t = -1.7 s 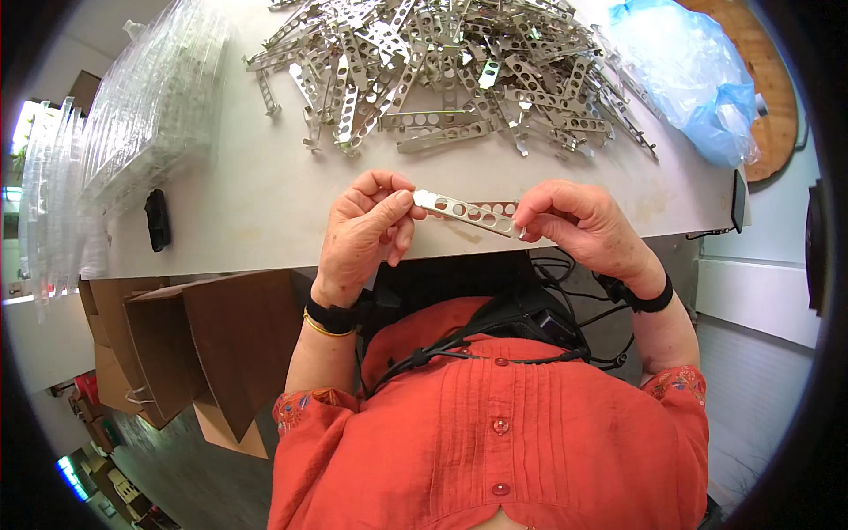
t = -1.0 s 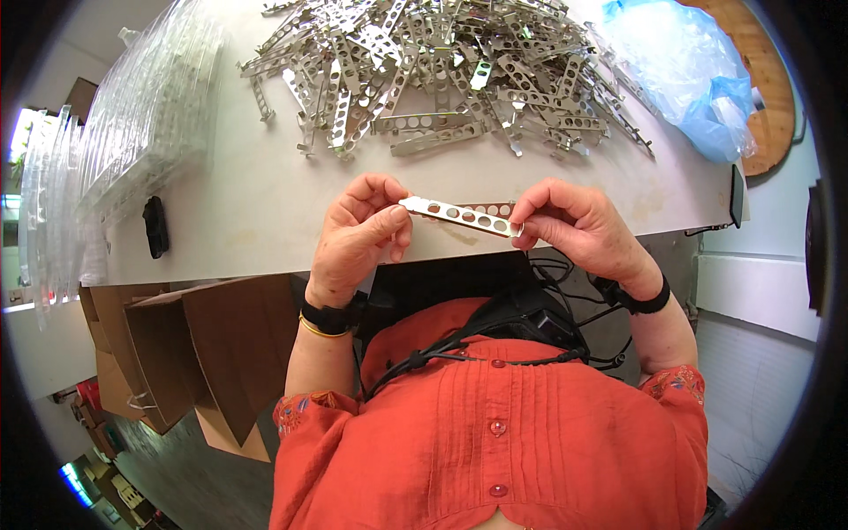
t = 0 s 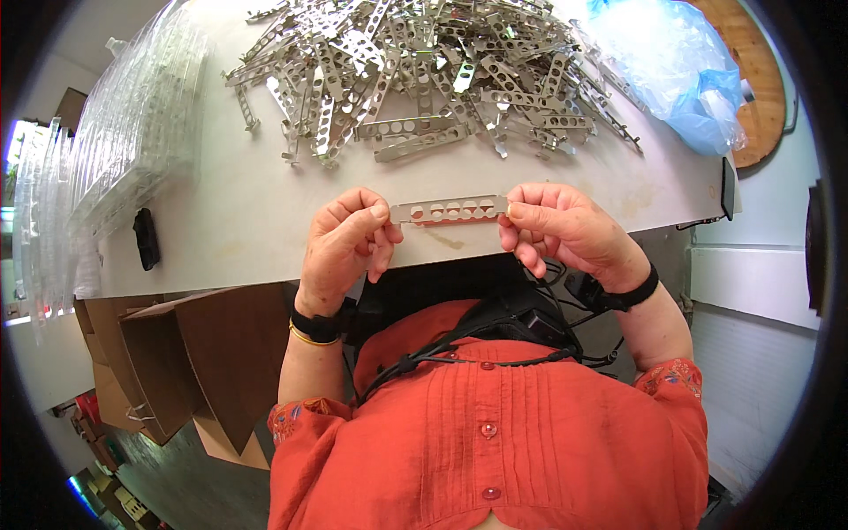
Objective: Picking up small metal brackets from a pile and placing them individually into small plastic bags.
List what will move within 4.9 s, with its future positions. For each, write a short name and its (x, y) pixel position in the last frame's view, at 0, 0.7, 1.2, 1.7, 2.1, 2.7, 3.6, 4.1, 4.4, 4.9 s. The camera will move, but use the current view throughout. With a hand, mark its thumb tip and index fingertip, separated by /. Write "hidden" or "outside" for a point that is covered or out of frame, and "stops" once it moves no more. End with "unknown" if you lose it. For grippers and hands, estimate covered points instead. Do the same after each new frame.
perforated metal bracket: (449, 208) (455, 205) (482, 181) (469, 188) (472, 194) (472, 194) (472, 194) (475, 192) (469, 190) (486, 203)
perforated metal bracket: (454, 219) (454, 219) (454, 219) (454, 219) (454, 214) (447, 233) (395, 214) (393, 209) (391, 221) (426, 212)
left hand: (375, 206)/(384, 219) (385, 206)/(392, 216) (417, 184)/(415, 179) (409, 195)/(407, 184) (411, 226)/(404, 211) (414, 243)/(413, 236) (392, 219)/(400, 228) (392, 214)/(398, 221) (394, 226)/(398, 233) (427, 201)/(433, 210)
right hand: (517, 205)/(511, 222) (523, 200)/(512, 208) (536, 189)/(537, 179) (530, 180)/(520, 175) (518, 222)/(507, 212) (515, 271)/(512, 268) (578, 224)/(573, 213) (530, 188)/(524, 172) (515, 183)/(512, 170) (501, 218)/(508, 226)

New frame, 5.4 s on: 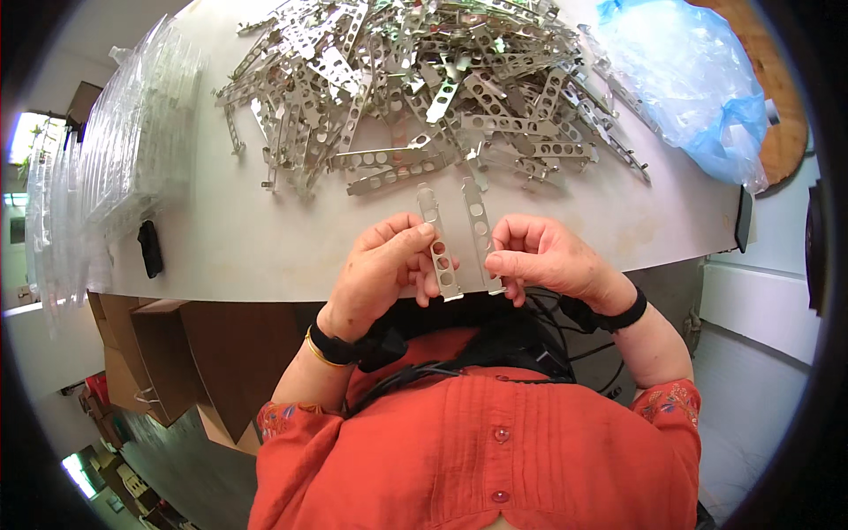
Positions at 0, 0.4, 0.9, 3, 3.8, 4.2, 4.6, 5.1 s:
perforated metal bracket: (480, 232) (459, 234) (456, 243) (453, 247) (452, 247) (452, 248) (453, 248) (449, 242)
right hand: (492, 260)/(497, 261) (468, 255)/(475, 255) (464, 266)/(474, 266) (460, 269)/(473, 271) (461, 270)/(472, 272) (460, 269)/(471, 272) (461, 267)/(470, 271) (448, 275)/(460, 276)

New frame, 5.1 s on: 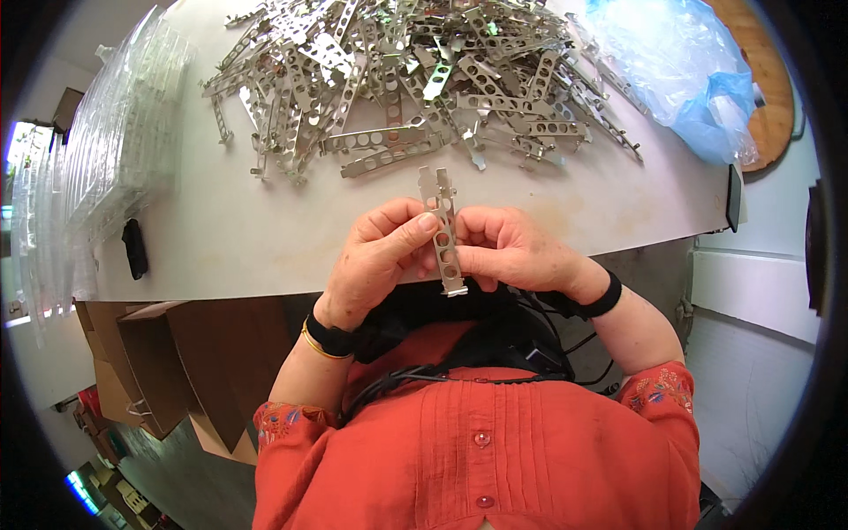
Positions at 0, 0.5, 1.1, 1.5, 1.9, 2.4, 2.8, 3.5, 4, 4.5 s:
perforated metal bracket: (449, 223) (443, 224) (449, 226) (467, 192) (463, 217) (461, 219) (456, 223) stops
perforated metal bracket: (441, 235) (440, 230) (443, 229) (427, 224) (435, 229) stops
left hand: (420, 214)/(438, 221) (431, 216)/(441, 226) (440, 219)/(442, 227) (424, 213)/(411, 193) (421, 196)/(429, 200) stops
right hand: (451, 255)/(461, 258) (461, 224)/(459, 226) (461, 236)/(458, 237) (474, 212)/(472, 215) (471, 225)/(472, 227) (471, 228)/(472, 230) (467, 233)/(469, 235) stops

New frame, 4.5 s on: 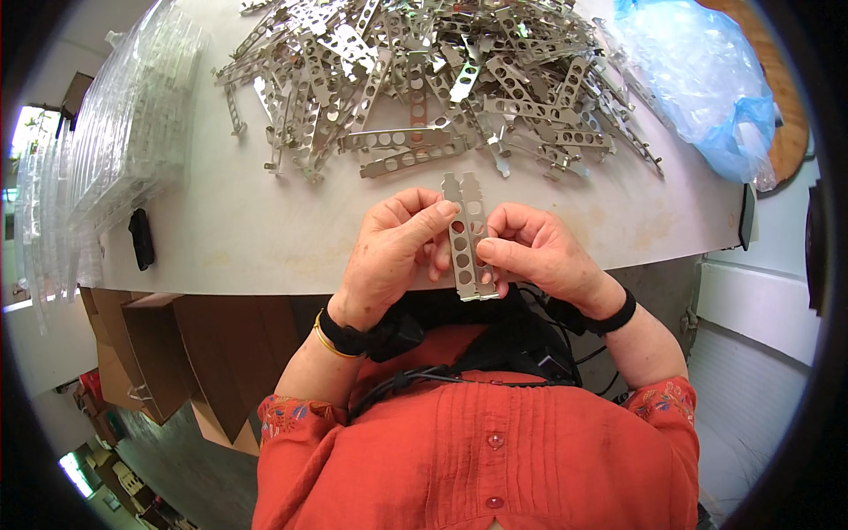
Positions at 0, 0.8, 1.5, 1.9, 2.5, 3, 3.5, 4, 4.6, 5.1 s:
perforated metal bracket: (477, 235) (507, 200) (489, 222) (481, 228) (471, 219) (467, 226) (469, 229) (484, 222) stops
perforated metal bracket: (458, 237) (428, 199) (428, 202) (429, 232) (425, 234) (426, 234) (429, 233) (424, 215) (433, 229) (429, 230)
left hand: (446, 200)/(450, 211) (433, 208)/(416, 213) (431, 208)/(417, 210) (428, 218)/(415, 203) (425, 223)/(411, 211) (428, 223)/(415, 216) (431, 222)/(414, 214) (429, 222)/(412, 209) (425, 207)/(444, 206) (424, 203)/(440, 203)
right hand: (487, 245)/(486, 247) (523, 223)/(529, 218) (494, 252)/(506, 236) (494, 259)/(502, 239) (483, 261)/(489, 236) (474, 273)/(480, 238) (473, 269)/(483, 242) (498, 247)/(505, 241) (502, 250)/(498, 247) (499, 243)/(496, 248)

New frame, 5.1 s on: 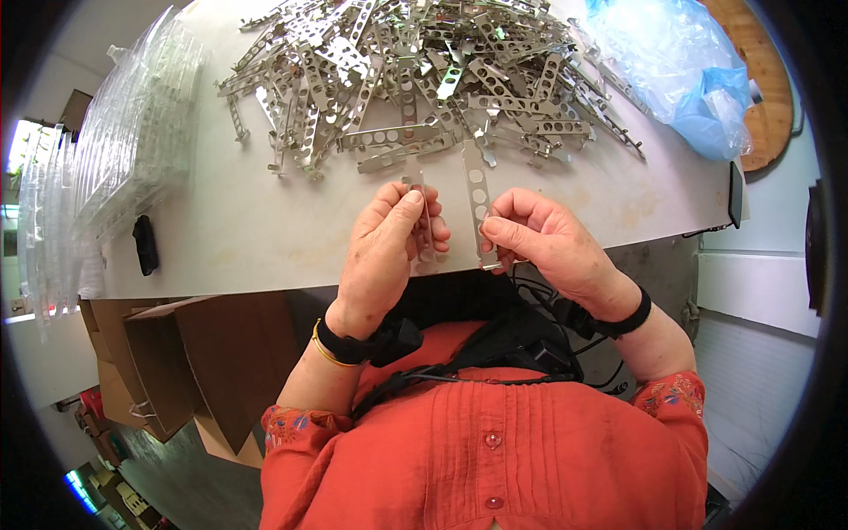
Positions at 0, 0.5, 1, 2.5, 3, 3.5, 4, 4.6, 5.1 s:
perforated metal bracket: (480, 203) (467, 222) (460, 227) (486, 208) (512, 210) (490, 213) (482, 223) (507, 209) (541, 204)
perforated metal bracket: (424, 219) (442, 223) (457, 228) (486, 220) (512, 217) (490, 219) (483, 227) (505, 212) (542, 206)
left hand: (418, 192)/(433, 194) (437, 194)/(456, 194) (449, 197)/(473, 194) (464, 256)/(436, 183) (466, 261)/(449, 204) (438, 248)/(434, 207) (435, 240)/(438, 231) (458, 230)/(459, 224) (500, 222)/(499, 218)
right hand: (489, 223)/(488, 230) (476, 240)/(476, 249) (468, 232)/(466, 251) (549, 185)/(538, 175) (577, 186)/(566, 172) (555, 199)/(548, 188) (531, 214)/(530, 210) (555, 207)/(544, 203) (589, 198)/(579, 194)

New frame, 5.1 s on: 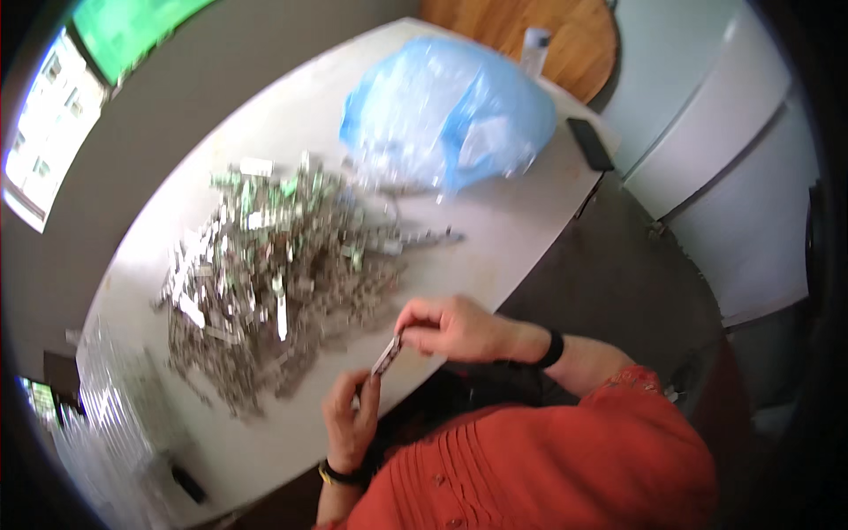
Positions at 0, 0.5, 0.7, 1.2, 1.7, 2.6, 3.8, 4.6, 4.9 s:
perforated metal bracket: (386, 358) (391, 356) (385, 356) (375, 376) (362, 386) (360, 380) (370, 407) (394, 437) (408, 475)
perforated metal bracket: (387, 359) (391, 357) (385, 357) (376, 380) (363, 388) (360, 382) (371, 409) (395, 440) (409, 477)
small clear plastic bag: hidden hidden hidden hidden hidden (513, 157) (334, 370) (357, 393) (370, 418)
left hand: (373, 382)/(371, 378) (376, 376)/(381, 372) (371, 379)/(379, 379) (363, 398)/(358, 395) (349, 405)/(346, 399) (350, 403)/(351, 401) (355, 421)/(356, 413) (365, 447)/(366, 441) (373, 475)/(375, 468)
right hand: (407, 338)/(403, 336) (420, 332)/(406, 327) (409, 333)/(398, 330) (402, 354)/(392, 350) (388, 368)/(378, 361) (529, 163)/(534, 171) (389, 403)/(386, 395) (408, 386)/(396, 378) (364, 357)/(354, 344)

